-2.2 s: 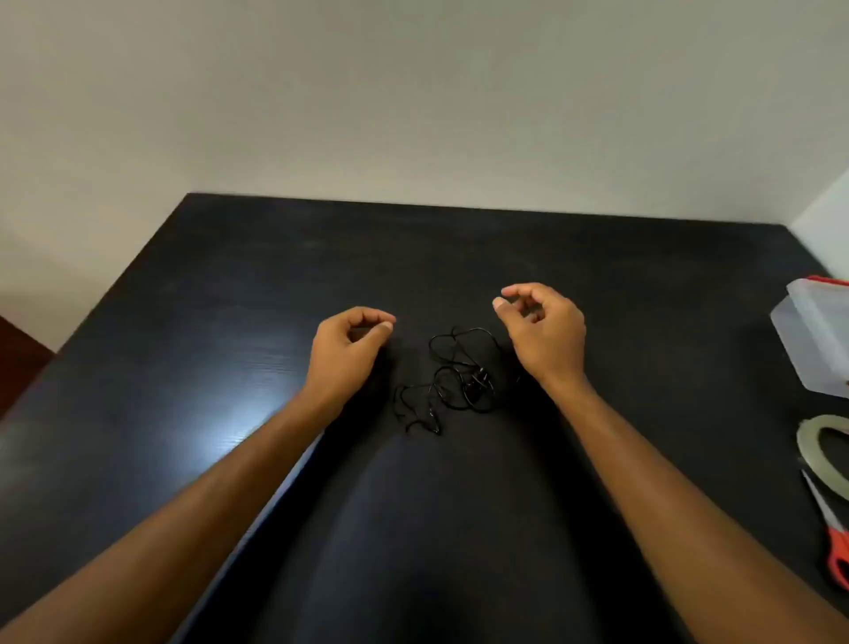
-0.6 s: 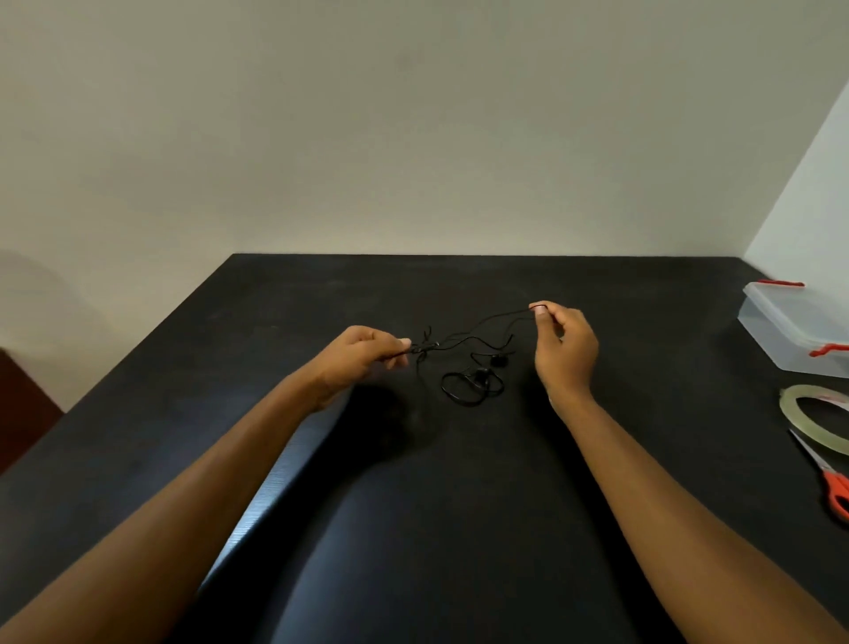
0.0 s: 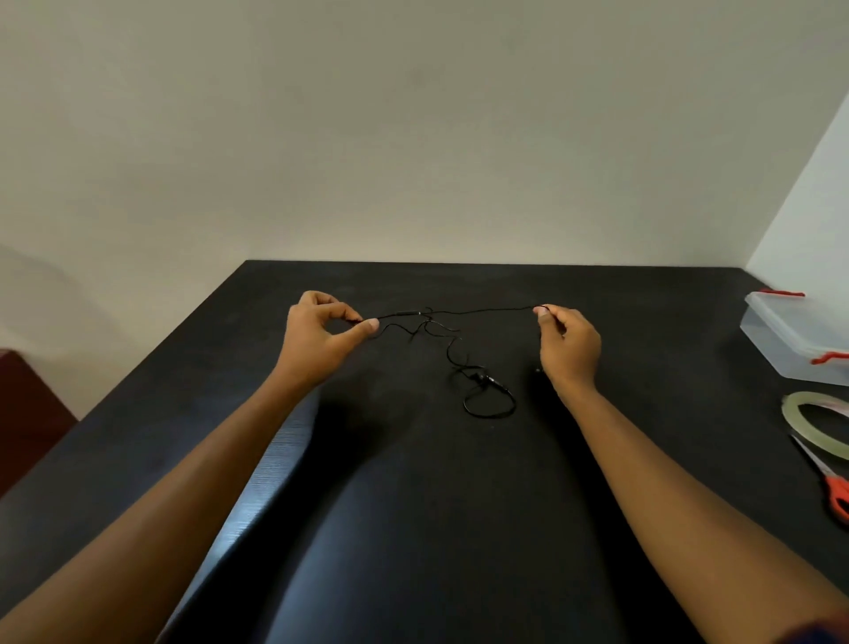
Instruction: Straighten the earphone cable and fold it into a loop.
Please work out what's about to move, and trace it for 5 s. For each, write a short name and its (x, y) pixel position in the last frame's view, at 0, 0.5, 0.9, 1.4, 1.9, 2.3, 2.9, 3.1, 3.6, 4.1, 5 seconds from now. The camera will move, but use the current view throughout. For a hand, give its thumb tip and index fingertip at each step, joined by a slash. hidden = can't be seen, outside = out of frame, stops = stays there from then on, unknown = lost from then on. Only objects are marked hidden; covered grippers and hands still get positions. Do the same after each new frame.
black wired earphones: (448, 335) (427, 335) (444, 355) (436, 341) (440, 347) (442, 354) (432, 376) (432, 297) (431, 313) (422, 356) (425, 363)
left hand: (375, 323)/(362, 328) (383, 315)/(380, 319) (377, 296)/(377, 309) (354, 315)/(348, 330) (388, 289)/(389, 300) (387, 278)/(385, 290) (369, 294)/(368, 308) (363, 310)/(361, 321) (353, 313)/(348, 326) (372, 311)/(371, 316) (368, 296)/(376, 321)
right hand: (544, 309)/(538, 309) (447, 335)/(430, 286) (424, 300)/(407, 318) (538, 293)/(528, 306) (446, 333)/(424, 271) (440, 305)/(398, 292) (469, 264)/(476, 300) (512, 277)/(516, 311) (515, 303)/(516, 293) (401, 307)/(398, 305) (382, 306)/(377, 322)

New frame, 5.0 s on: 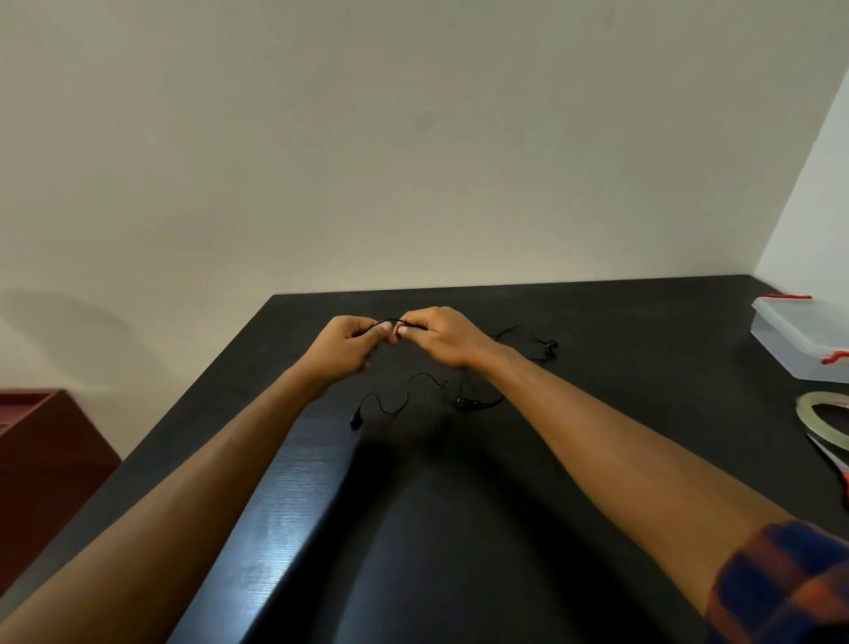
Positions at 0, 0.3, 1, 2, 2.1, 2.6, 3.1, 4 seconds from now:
black wired earphones: (444, 381) (436, 379) (406, 394) (431, 395) (434, 395) (375, 320) (383, 321) (375, 311)
left hand: (389, 322)/(397, 344) (349, 339)/(354, 365) (366, 382)/(369, 377) (355, 351)/(370, 330) (350, 343)/(371, 340) (272, 344)/(288, 354) (368, 319)/(378, 307) (325, 314)/(331, 331)
right hand: (402, 330)/(398, 345) (393, 330)/(418, 354) (363, 368)/(376, 384) (356, 329)/(360, 340) (354, 328)/(365, 348) (408, 302)/(447, 308) (385, 293)/(419, 305) (423, 288)/(459, 297)

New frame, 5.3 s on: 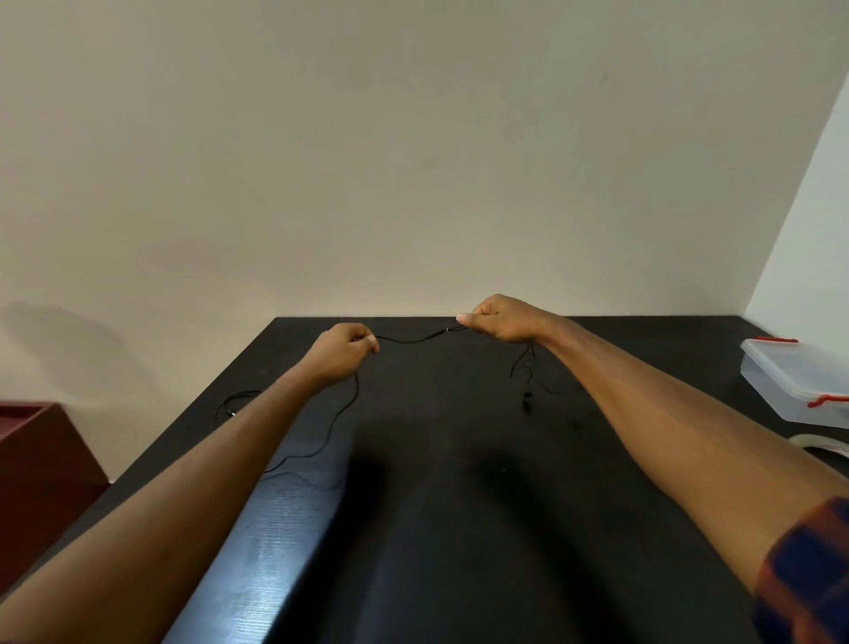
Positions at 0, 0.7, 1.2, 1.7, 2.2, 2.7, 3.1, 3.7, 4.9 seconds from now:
black wired earphones: (358, 385) (388, 411) (379, 410) (455, 411) (447, 422) (474, 390) (452, 395) (429, 418) (405, 422)
left hand: (371, 338)/(380, 350) (443, 337)/(446, 351) (413, 347)/(414, 361) (496, 357)/(485, 341) (519, 349)/(514, 375) (536, 348)/(533, 375) (545, 356)/(537, 375) (518, 380)/(508, 395) (399, 432)/(397, 412)
right hand: (456, 318)/(495, 320) (452, 328)/(490, 341) (505, 332)/(545, 340) (495, 328)/(534, 336) (526, 332)/(569, 345) (570, 325)/(611, 338) (615, 330)/(651, 347) (646, 375)/(668, 393) (408, 423)/(401, 411)

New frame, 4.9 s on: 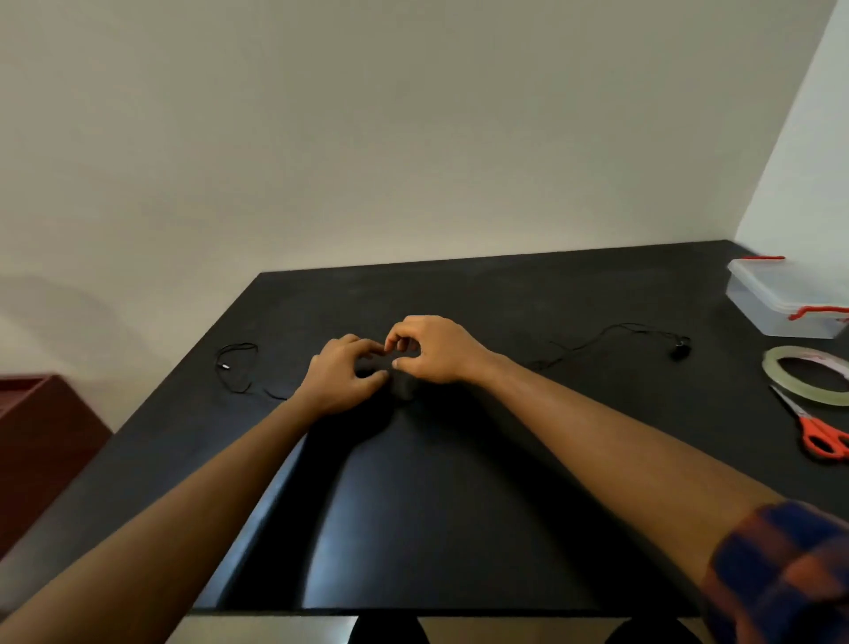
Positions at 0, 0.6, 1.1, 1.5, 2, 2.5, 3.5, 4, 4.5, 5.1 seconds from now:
black wired earphones: (391, 361) (427, 378) (425, 354) (450, 345) (447, 383) (468, 381) (489, 367) (359, 371) (343, 363) (447, 386)
left hand: (386, 371)/(384, 353) (241, 384)/(267, 383) (292, 312)/(275, 327) (307, 330)/(320, 339) (333, 302)/(349, 306) (330, 310)/(347, 313) (344, 345)/(355, 348) (341, 355)/(353, 347) (323, 345)/(334, 333) (359, 340)/(358, 337)
right hand: (394, 361)/(386, 351) (261, 399)/(270, 393) (372, 279)/(374, 296) (447, 280)/(453, 293) (342, 328)/(356, 342) (341, 354)/(348, 344) (357, 347)/(330, 327) (357, 347)/(333, 328) (352, 335)/(338, 334) (350, 329)/(344, 324)

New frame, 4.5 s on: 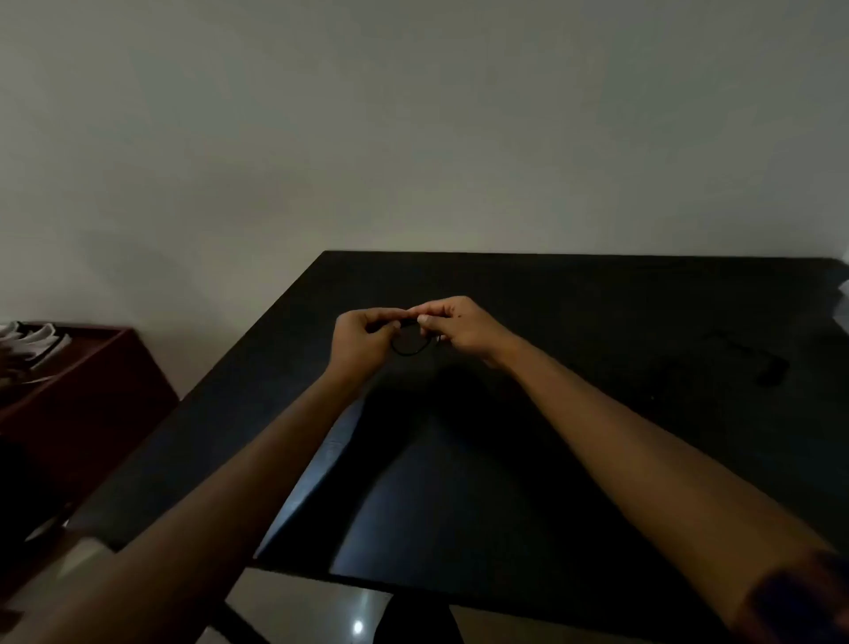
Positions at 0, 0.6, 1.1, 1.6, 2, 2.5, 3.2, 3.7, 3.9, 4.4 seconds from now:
black wired earphones: (411, 345) (518, 381) (570, 366) (526, 382) (531, 383) (532, 385) (524, 382) (530, 388) (534, 388) (573, 365)
left hand: (394, 325)/(406, 315) (432, 324)/(430, 321) (426, 311)/(429, 310) (442, 323)/(442, 314) (438, 311)/(434, 313) (435, 307)/(432, 310) (429, 308)/(426, 310) (434, 316)/(436, 312) (433, 312)/(438, 312) (418, 296)/(423, 294)
right hand: (424, 319)/(409, 316) (425, 312)/(419, 306) (436, 313)/(431, 308) (439, 316)/(433, 318) (445, 313)/(441, 305) (459, 298)/(450, 289) (453, 300)/(446, 285) (446, 313)/(441, 304) (443, 313)/(441, 293) (443, 296)/(441, 287)

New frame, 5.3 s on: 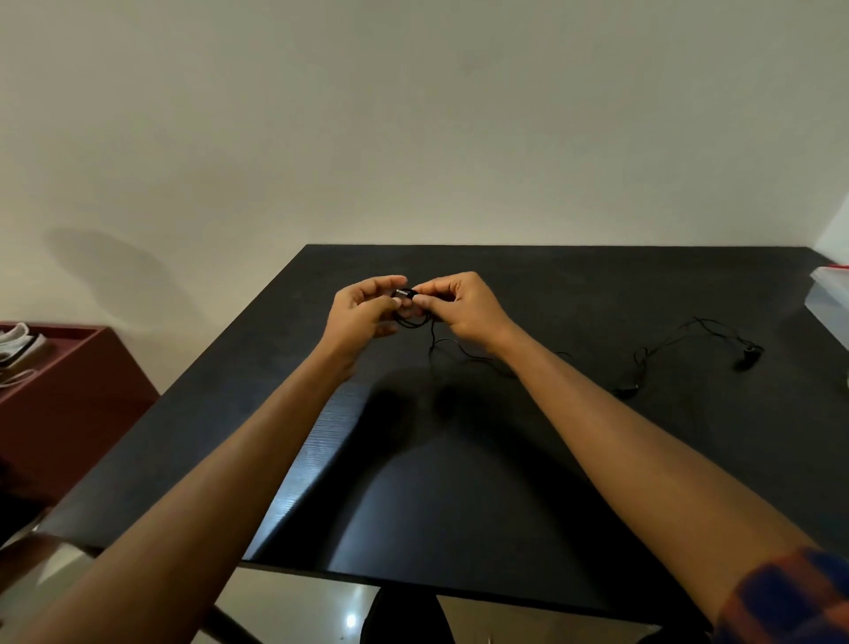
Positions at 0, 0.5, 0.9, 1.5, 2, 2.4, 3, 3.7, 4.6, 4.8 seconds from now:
black wired earphones: (511, 373) (565, 350) (553, 353) (512, 349) (559, 350) (557, 350) (557, 350) (568, 345) (524, 336) (523, 333)
left hand: (398, 302)/(405, 285) (407, 295)/(414, 292) (403, 292)/(411, 288) (416, 286)/(426, 290) (418, 285)/(429, 293) (426, 279)/(437, 290) (421, 283)/(436, 293) (420, 276)/(433, 288) (434, 285)/(439, 293) (430, 283)/(438, 290)
right hand: (418, 300)/(410, 294) (422, 300)/(421, 286) (433, 289)/(424, 286) (426, 283)/(421, 268) (439, 281)/(419, 276) (439, 271)/(415, 264) (450, 272)/(431, 270) (447, 269)/(431, 266) (447, 275)/(431, 257) (455, 279)/(442, 271)

